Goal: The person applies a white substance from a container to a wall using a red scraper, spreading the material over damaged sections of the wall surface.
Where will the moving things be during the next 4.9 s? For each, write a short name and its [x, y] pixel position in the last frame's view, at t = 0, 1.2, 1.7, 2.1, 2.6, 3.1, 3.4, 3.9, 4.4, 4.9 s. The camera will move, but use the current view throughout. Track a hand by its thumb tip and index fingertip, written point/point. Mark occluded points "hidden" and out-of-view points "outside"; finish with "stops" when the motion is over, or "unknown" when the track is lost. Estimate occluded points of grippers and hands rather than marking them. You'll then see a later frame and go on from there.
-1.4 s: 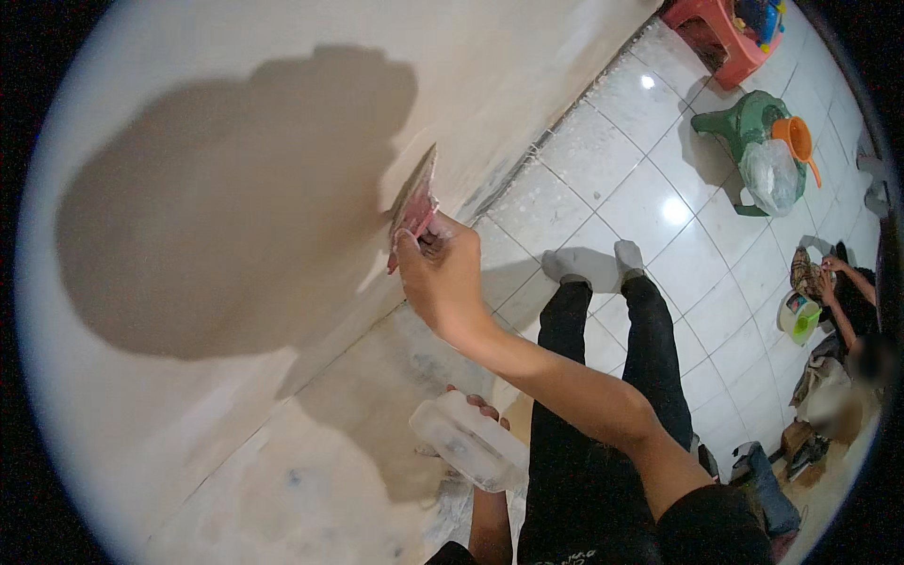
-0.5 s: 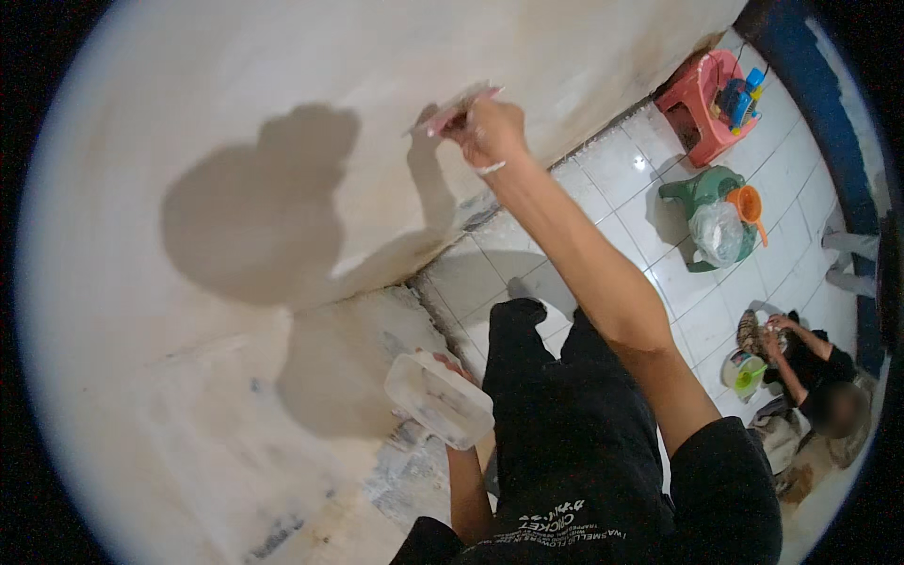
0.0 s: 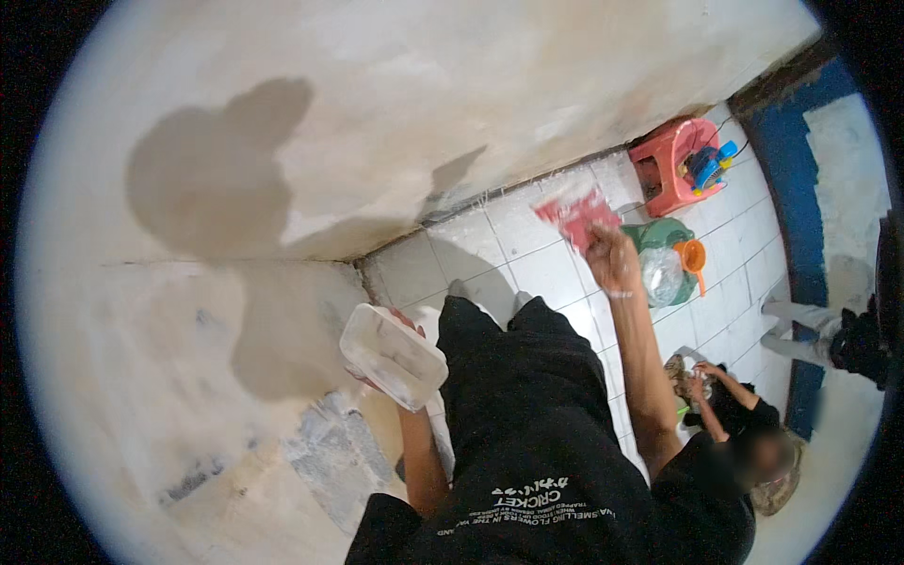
red scraper: [576, 215] [516, 365] [535, 368] [540, 386] [563, 302] [571, 274] [584, 255] [558, 264] [525, 273] [519, 260]
translucent plastic container: [393, 356] [516, 351] [537, 348] [538, 341] [551, 291] [564, 276] [574, 257] [541, 258] [517, 266] [506, 262]
left hand: [348, 374]/[368, 318] [453, 352]/[487, 307] [474, 340]/[511, 320] [491, 331]/[520, 307] [498, 278]/[529, 271] [520, 258]/[558, 238] [534, 248]/[564, 222] [487, 251]/[523, 217] [462, 266]/[497, 226] [453, 264]/[486, 220]
right hand: [601, 224]/[597, 220] [530, 361]/[535, 349] [536, 367]/[540, 348] [546, 379]/[553, 367] [570, 291]/[563, 283] [584, 262]/[572, 254] [593, 239]/[581, 233] [570, 261]/[577, 243] [536, 281]/[542, 249] [521, 275]/[524, 237]

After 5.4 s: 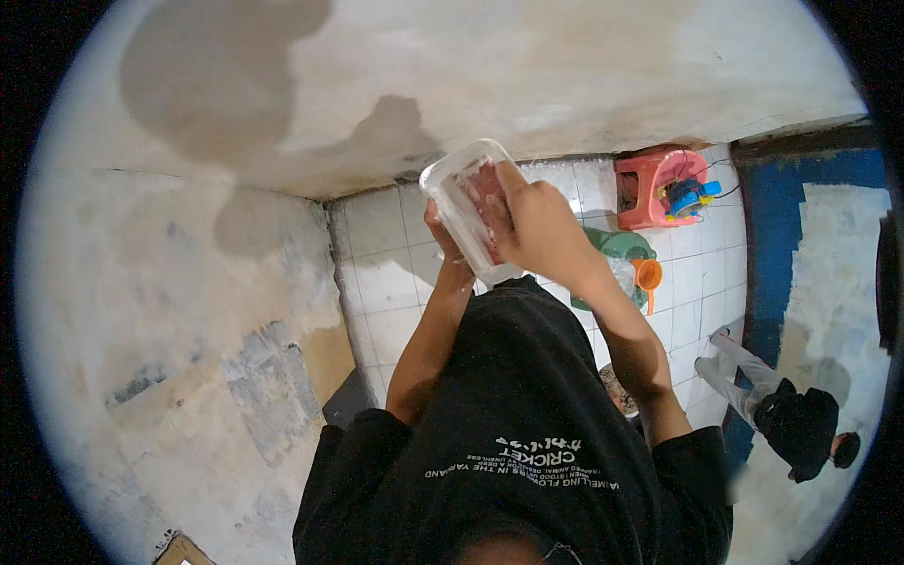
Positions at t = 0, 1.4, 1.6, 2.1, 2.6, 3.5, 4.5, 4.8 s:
red scraper: [486, 205] [499, 201] [497, 202] [515, 213] [508, 209] [497, 230] [505, 225] [504, 225]
translucent plastic container: [475, 209] [497, 212] [496, 211] [498, 221] [505, 218] [500, 227] [463, 230] [441, 231]
left hand: [424, 188]/[469, 166] [446, 194]/[491, 169] [445, 194]/[490, 167] [445, 197]/[491, 177] [451, 193]/[497, 171] [466, 199]/[503, 191] [414, 212]/[462, 197] [390, 216]/[430, 198]
right hand: [490, 210]/[494, 181] [503, 195]/[510, 179] [496, 199]/[503, 183] [507, 205]/[519, 193] [512, 203]/[520, 192] [512, 220]/[509, 207] [520, 217]/[509, 205] [516, 229]/[510, 214]

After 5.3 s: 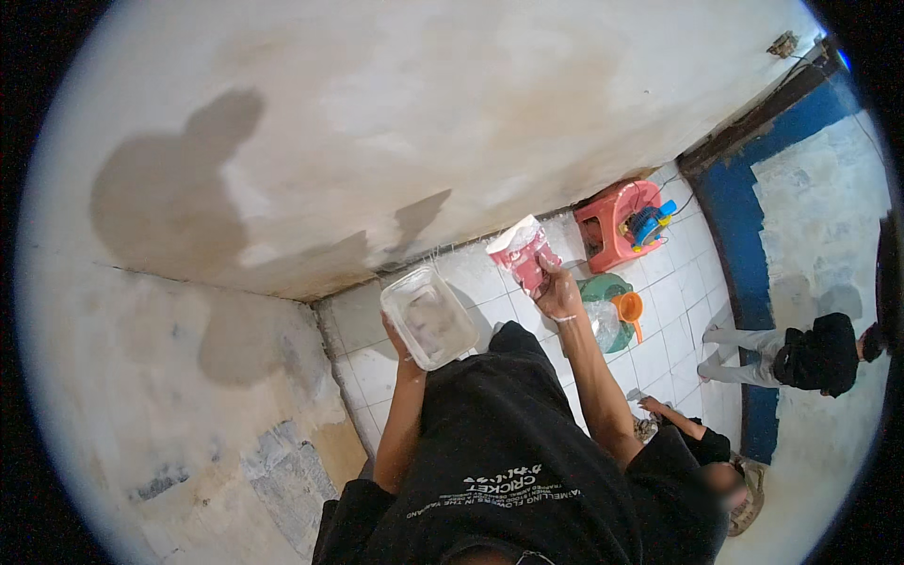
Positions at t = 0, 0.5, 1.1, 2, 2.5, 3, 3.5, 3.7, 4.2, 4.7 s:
red scraper: [524, 254] [529, 245] [533, 180] [558, 187] [569, 190] [482, 191] [506, 225] [490, 216] [505, 189] [540, 137]
translucent plastic container: [429, 318] [400, 348] [429, 357] [408, 335] [365, 382] [342, 400] [352, 417] [359, 437] [378, 410] [370, 393]
left hand: [381, 312]/[412, 291] [355, 354]/[383, 323] [383, 367]/[408, 333] [362, 342]/[379, 314] [324, 389]/[343, 366] [310, 405]/[324, 377] [312, 412]/[324, 398] [320, 432]/[328, 424] [336, 416]/[354, 393] [327, 406]/[348, 371]
right hand: [542, 254]/[533, 250] [537, 246]/[532, 238] [527, 174]/[525, 172] [601, 56]/[569, 53] [566, 187]/[560, 188] [476, 202]/[472, 198] [502, 219]/[494, 216] [497, 210]/[486, 215] [514, 178]/[499, 180] [545, 156]/[526, 157]

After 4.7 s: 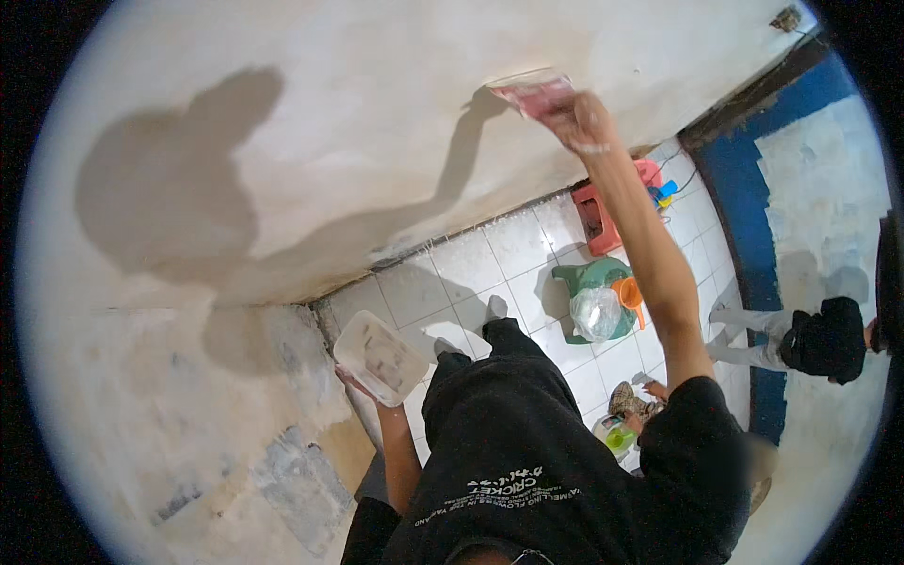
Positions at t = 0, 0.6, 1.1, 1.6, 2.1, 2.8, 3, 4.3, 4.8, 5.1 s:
red scraper: [534, 93] [497, 86] [607, 63] [545, 119] [435, 91] [413, 133] [449, 194] [513, 126] [544, 54] [428, 308]
translucent plastic container: [380, 357] [387, 362] [376, 353] [374, 348] [383, 344] [353, 374] [358, 387] [376, 405] [398, 340] [397, 323]
left hand: [336, 370]/[358, 335] [350, 360]/[367, 330] [337, 361]/[354, 340] [337, 356]/[353, 340] [348, 353]/[362, 343] [324, 382]/[335, 378] [330, 394]/[339, 391] [346, 403]/[357, 390] [351, 356]/[375, 320] [335, 339]/[377, 276]
right hand: [541, 111]/[522, 114] [550, 75]/[538, 74] [599, 78]/[595, 72] [546, 125]/[538, 124] [458, 110]/[451, 94] [425, 165]/[423, 135] [458, 186]/[445, 184] [529, 112]/[519, 112] [574, 78]/[549, 65] [452, 295]/[445, 264]

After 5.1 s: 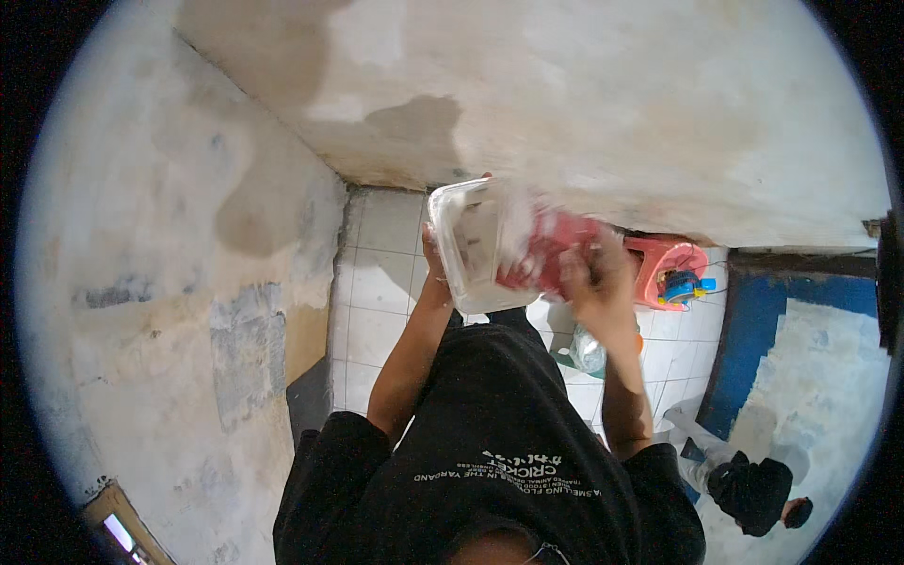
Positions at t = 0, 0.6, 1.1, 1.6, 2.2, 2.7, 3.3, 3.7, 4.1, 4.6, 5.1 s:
red scraper: [544, 247] [563, 298] [585, 359] [587, 360] [602, 346] [613, 344] stops
translucent plastic container: [480, 246] [545, 297] [581, 357] [584, 358] [599, 345] [611, 343] stops
left hand: [416, 226]/[480, 193] [519, 259]/[551, 257] [576, 328]/[587, 333] [578, 337]/[577, 339] [593, 326]/[592, 331] [604, 326]/[606, 330] [603, 325]/[606, 331] [604, 326]/[606, 330] [605, 326]/[604, 329] stops
right hand: [574, 249]/[580, 220] [577, 305]/[587, 287] [634, 400]/[621, 404] [622, 364]/[621, 368] [634, 370]/[627, 375] stops

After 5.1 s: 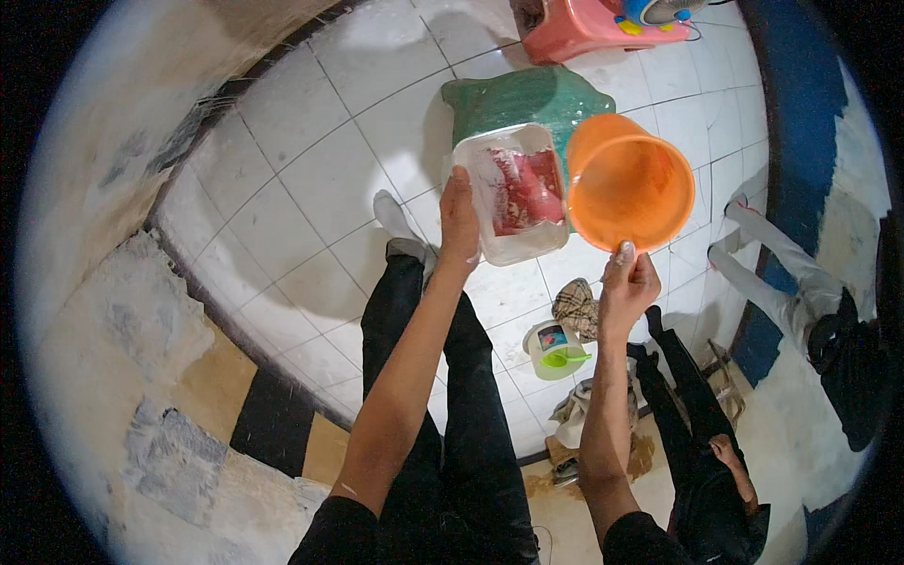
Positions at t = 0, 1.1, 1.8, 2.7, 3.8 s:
red scraper: [523, 191] [486, 303] outside [103, 500] hidden
translucent plastic container: [511, 194] [469, 308] [247, 515] [118, 462] [43, 354]
orange water dipper: [630, 188] [592, 148] stops
left hand: [454, 170]/[480, 166] [371, 297]/[428, 258] [169, 491]/[187, 455] [112, 454]/[102, 428] unknown
right hand: [627, 241]/[614, 259] [542, 352]/[592, 299] outside [139, 524]/[105, 506] unknown

